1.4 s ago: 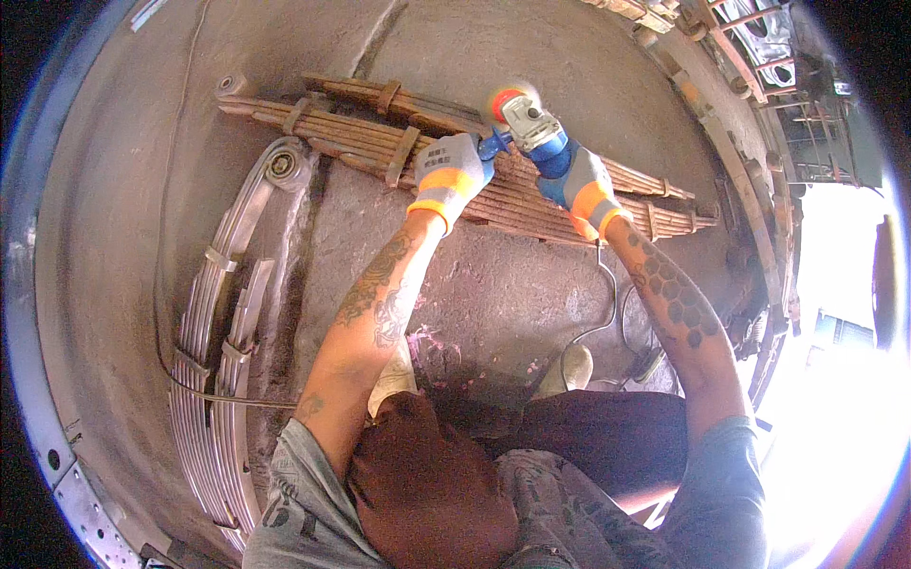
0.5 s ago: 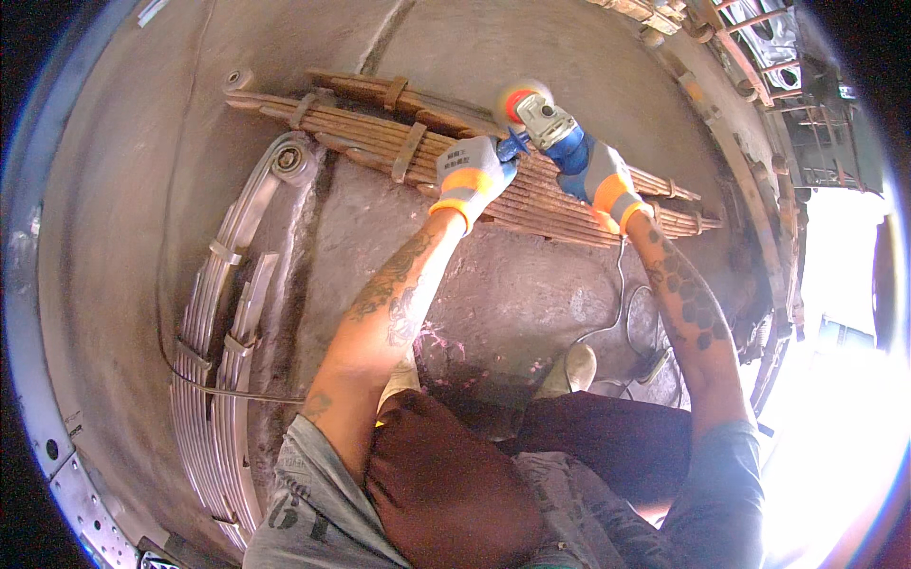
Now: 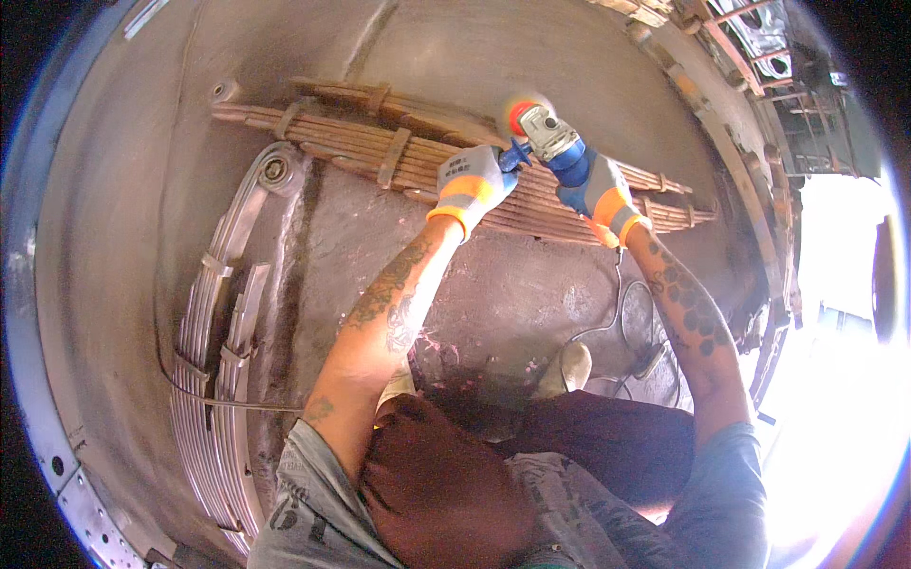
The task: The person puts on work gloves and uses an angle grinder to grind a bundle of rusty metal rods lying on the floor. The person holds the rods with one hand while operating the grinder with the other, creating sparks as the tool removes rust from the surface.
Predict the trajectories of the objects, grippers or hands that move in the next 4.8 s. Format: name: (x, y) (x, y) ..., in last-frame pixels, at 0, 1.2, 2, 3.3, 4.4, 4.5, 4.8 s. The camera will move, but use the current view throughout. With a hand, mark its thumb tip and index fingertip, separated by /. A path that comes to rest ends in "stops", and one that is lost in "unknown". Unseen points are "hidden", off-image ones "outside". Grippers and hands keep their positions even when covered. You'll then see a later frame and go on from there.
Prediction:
blue and silver angle grinder: (559, 147) (492, 164) (512, 173) stops
left hand: (517, 169)/(495, 169) (481, 97)/(470, 94) (532, 115)/(522, 109) (548, 119)/(542, 110) (537, 120)/(532, 117) (537, 121)/(531, 117) (547, 122)/(536, 118)
right hand: (565, 183)/(569, 167) (456, 173)/(465, 171) (480, 154)/(491, 161) (476, 146)/(481, 153) stops

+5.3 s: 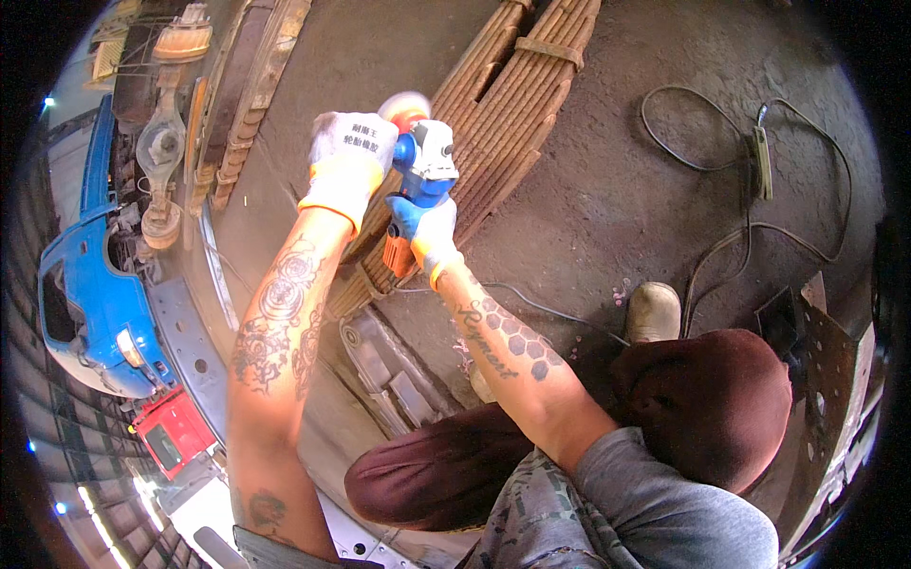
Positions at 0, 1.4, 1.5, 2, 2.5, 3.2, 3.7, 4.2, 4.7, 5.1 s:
blue and silver angle grinder: (427, 176) (427, 172) (422, 174) (422, 179) (428, 167) (429, 159) (423, 159) (422, 145) (425, 137) (430, 128)
left hand: (373, 146)/(369, 146) (365, 146)/(363, 148) (356, 149)/(357, 150) (359, 150)/(357, 152) (361, 140)/(360, 140) (365, 131)/(363, 130) (355, 134)/(353, 134) (355, 119)/(351, 119) (360, 111)/(356, 109) (363, 99)/(360, 99)
right hand: (391, 196)/(402, 190) (394, 194)/(407, 189) (389, 196)/(401, 190) (393, 199)/(406, 196) (392, 188)/(405, 184) (391, 183)/(406, 179) (389, 184)/(404, 177) (387, 174)/(406, 164) (396, 161)/(414, 158) (397, 153)/(415, 152)

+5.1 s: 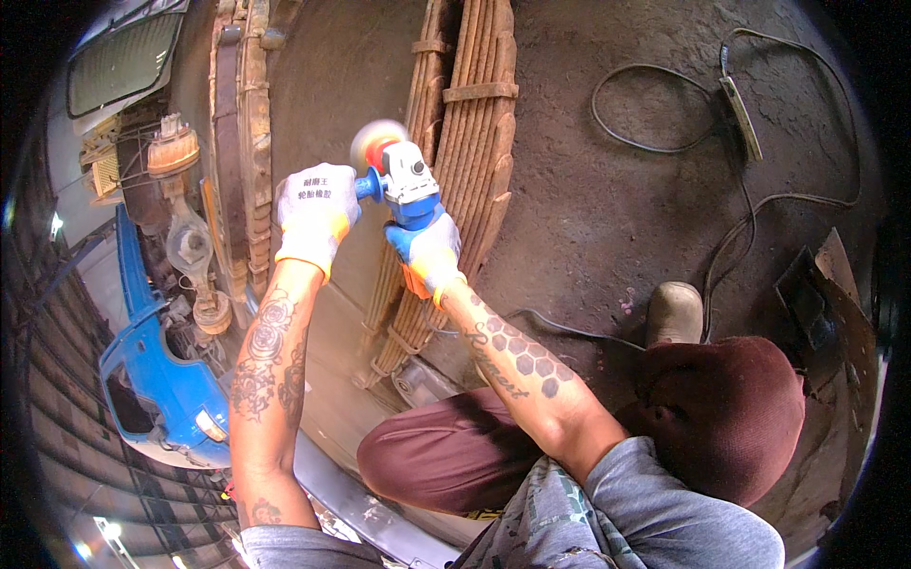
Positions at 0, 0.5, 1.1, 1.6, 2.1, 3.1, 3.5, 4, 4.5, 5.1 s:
blue and silver angle grinder: (411, 195) (411, 189) (412, 184) (415, 179) (410, 175) (412, 162) (411, 153) (409, 148) (407, 140) (406, 134)
left hand: (343, 195)/(342, 193) (341, 187)/(340, 185) (341, 180)/(340, 177) (343, 175)/(342, 171) (339, 170)/(340, 167) (337, 157)/(336, 153) (336, 148)/(335, 143) (338, 141)/(336, 136) (338, 133)/(335, 127) (335, 129)/(336, 122)
right hand: (392, 226)/(409, 217) (391, 219)/(410, 210) (391, 213)/(409, 206) (392, 208)/(410, 202) (392, 204)/(409, 198) (391, 196)/(410, 188) (394, 189)/(408, 180) (388, 185)/(407, 175) (392, 179)/(409, 168) (388, 177)/(408, 164)

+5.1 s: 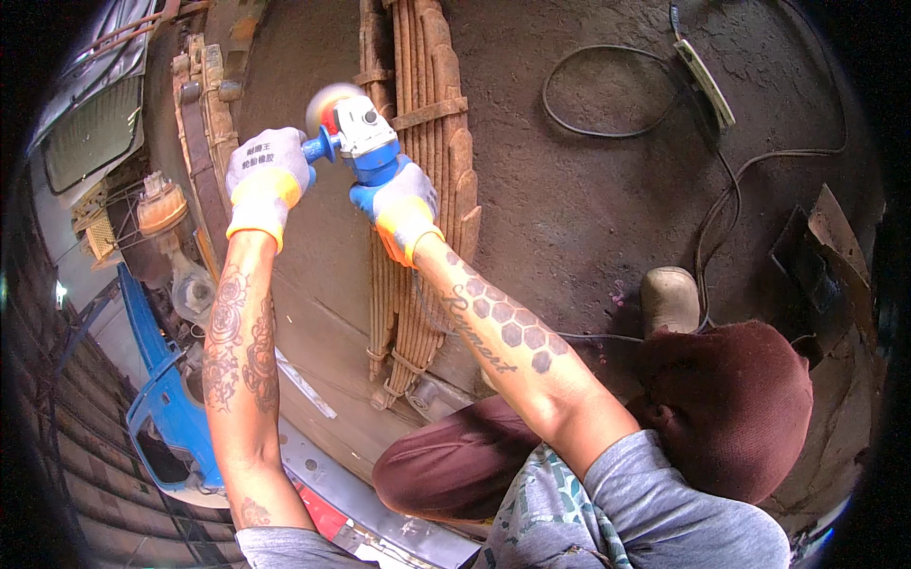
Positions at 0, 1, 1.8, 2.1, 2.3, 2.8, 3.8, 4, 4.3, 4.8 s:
blue and silver angle grinder: (370, 148) (371, 153) (372, 196) (371, 202) (373, 203) (378, 208) (378, 180) (378, 181) (380, 184) (384, 198)
right hand: (361, 195)/(380, 177) (363, 195)/(376, 182) (370, 237)/(384, 221) (366, 242)/(382, 226) (368, 242)/(385, 227) (372, 245)/(388, 233) (369, 221)/(384, 210) (369, 223)/(385, 210) (371, 228)/(386, 213) (374, 238)/(388, 226)

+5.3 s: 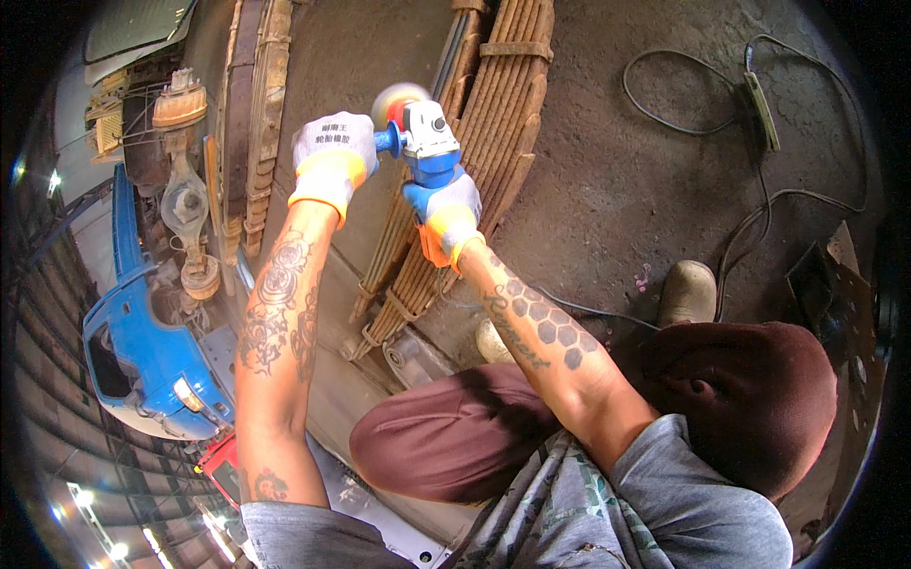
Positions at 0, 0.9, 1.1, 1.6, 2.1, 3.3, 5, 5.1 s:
blue and silver angle grinder: (431, 154) (441, 153) (437, 150) (440, 149) (443, 150) (444, 153) (443, 180) (443, 180)
left hand: (356, 148)/(357, 145) (364, 140)/(366, 138) (363, 141)/(362, 140) (366, 137)/(363, 133) (373, 136)/(370, 132) (375, 139)/(373, 135) (378, 166)/(376, 163) (378, 166)/(376, 163)
right hand: (414, 187)/(429, 184) (416, 182)/(431, 178) (416, 184)/(430, 177) (412, 183)/(431, 173) (414, 182)/(433, 171) (417, 185)/(436, 176) (419, 208)/(435, 201) (419, 208)/(435, 201)

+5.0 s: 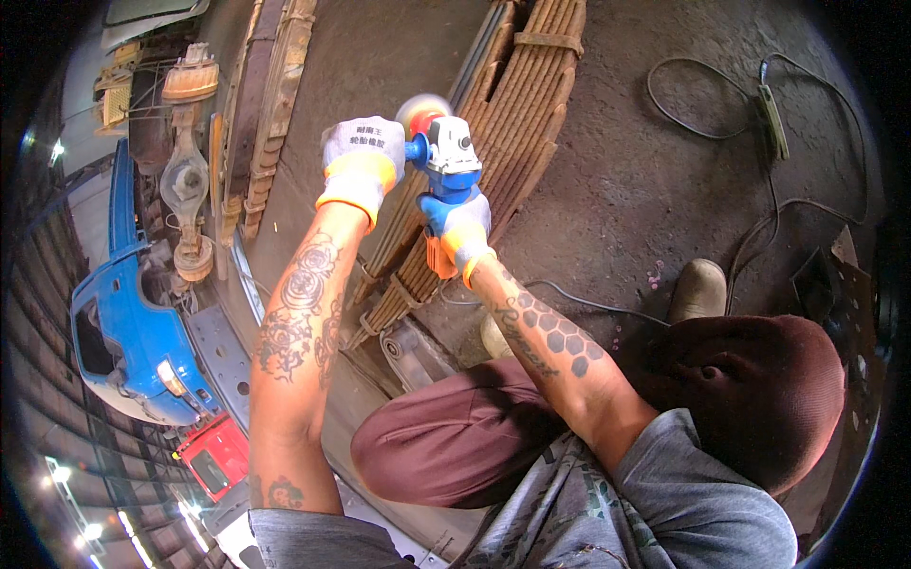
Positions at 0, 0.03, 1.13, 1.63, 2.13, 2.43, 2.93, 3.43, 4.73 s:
blue and silver angle grinder: (451, 171) (452, 171) (451, 180) (450, 181) (448, 188) (446, 190) (445, 194) (441, 200) (445, 186)
left hand: (384, 154)/(381, 150) (384, 154)/(381, 149) (384, 162)/(382, 158) (384, 164)/(382, 162) (381, 171)/(380, 170) (382, 173)/(381, 172) (380, 180)/(378, 178) (376, 190)/(376, 186) (379, 171)/(378, 167)
right hand: (424, 198)/(441, 191) (424, 198)/(441, 191) (424, 206)/(437, 200) (420, 208)/(434, 202) (418, 215)/(433, 210) (417, 218)/(431, 213) (416, 221)/(430, 216) (414, 228)/(428, 220) (413, 210)/(428, 201)

